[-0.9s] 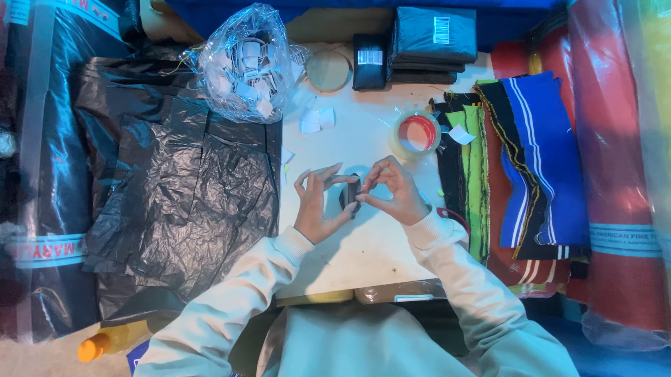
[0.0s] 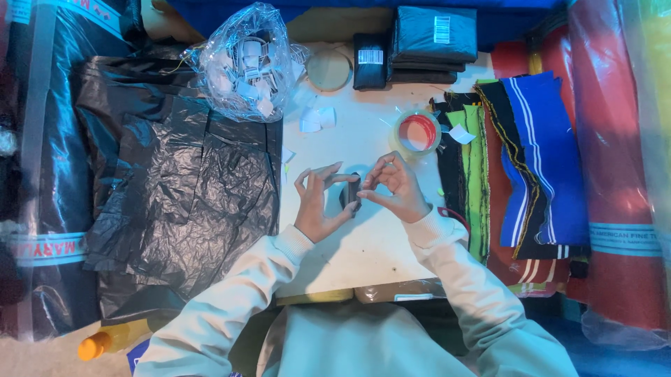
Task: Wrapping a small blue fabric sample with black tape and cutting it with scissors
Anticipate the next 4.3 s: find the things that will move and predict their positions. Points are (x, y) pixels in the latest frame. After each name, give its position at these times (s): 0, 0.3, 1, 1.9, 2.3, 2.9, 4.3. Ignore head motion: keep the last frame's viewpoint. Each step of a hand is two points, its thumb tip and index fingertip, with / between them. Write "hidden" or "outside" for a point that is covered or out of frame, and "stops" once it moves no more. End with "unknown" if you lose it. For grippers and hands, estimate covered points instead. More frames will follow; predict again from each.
left hand: (354, 203)/(341, 170) (354, 203)/(340, 171) (352, 208)/(340, 188) (357, 206)/(361, 180) (357, 208)/(360, 179) (359, 206)/(358, 177) (349, 207)/(345, 199)
right hand: (359, 195)/(376, 169) (357, 197)/(372, 170) (355, 197)/(363, 169) (362, 188)/(368, 164) (360, 185)/(365, 170) (362, 176)/(355, 168) (347, 208)/(362, 178)

